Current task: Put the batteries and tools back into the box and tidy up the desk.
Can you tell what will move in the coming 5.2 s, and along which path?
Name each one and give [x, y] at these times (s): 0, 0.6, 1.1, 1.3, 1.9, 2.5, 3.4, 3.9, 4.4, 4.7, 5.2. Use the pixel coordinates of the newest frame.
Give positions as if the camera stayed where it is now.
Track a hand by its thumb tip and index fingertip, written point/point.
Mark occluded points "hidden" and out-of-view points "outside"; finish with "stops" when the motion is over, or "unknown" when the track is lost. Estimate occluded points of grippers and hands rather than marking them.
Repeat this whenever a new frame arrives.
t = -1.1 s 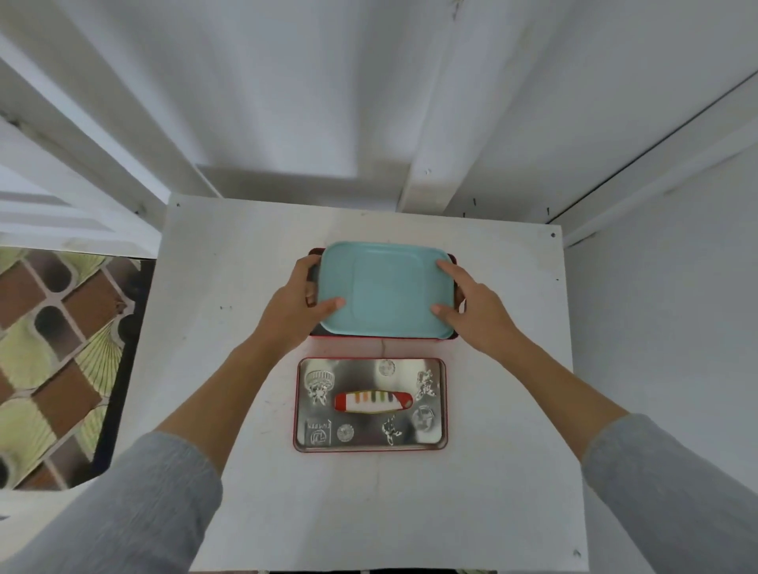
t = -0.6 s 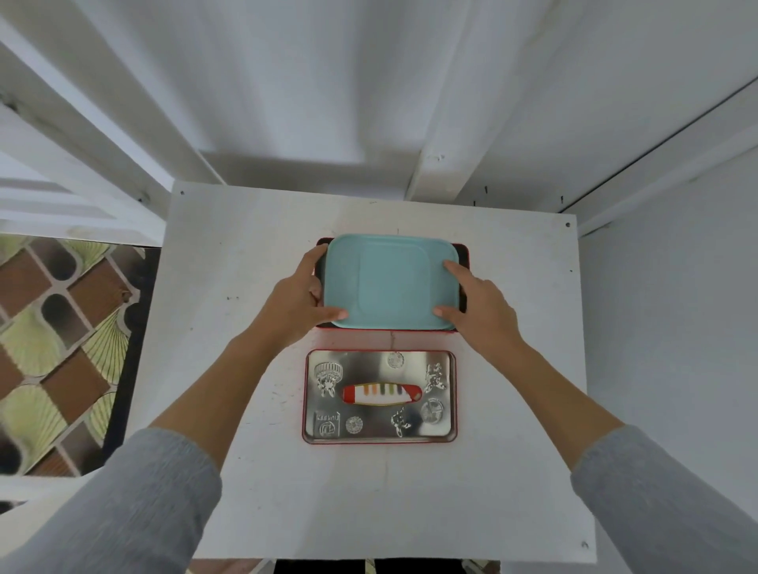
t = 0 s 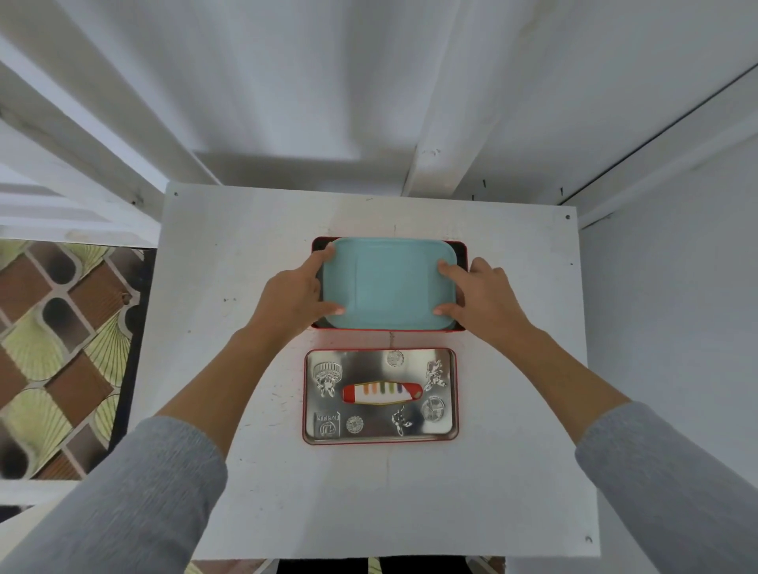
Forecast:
light teal plastic container: [390, 283] [389, 283] [389, 287] [382, 301] [382, 301] [382, 301] [382, 301] hidden hidden hidden hidden
red tin lid with silver underside: [380, 394] [380, 394] [380, 394] [380, 394] [380, 398] [388, 384] [396, 320] [391, 292] [390, 284] [389, 283] [386, 276]
left hand: [340, 305]/[330, 246] [340, 317]/[335, 251] [335, 301]/[328, 259] [306, 318]/[302, 296] [306, 396]/[306, 384] [284, 397]/[299, 376] [316, 362]/[309, 333] [322, 343]/[304, 296] [335, 301]/[316, 261] [340, 306]/[322, 246] [340, 304]/[319, 242]
right hand: [434, 304]/[439, 257] [436, 306]/[443, 249] [442, 303]/[446, 254] [481, 307]/[487, 272] [472, 397]/[453, 378] [468, 399]/[469, 362] [468, 336]/[479, 319] [441, 337]/[471, 295] [435, 308]/[467, 259] [430, 312]/[460, 246] [433, 307]/[456, 242]

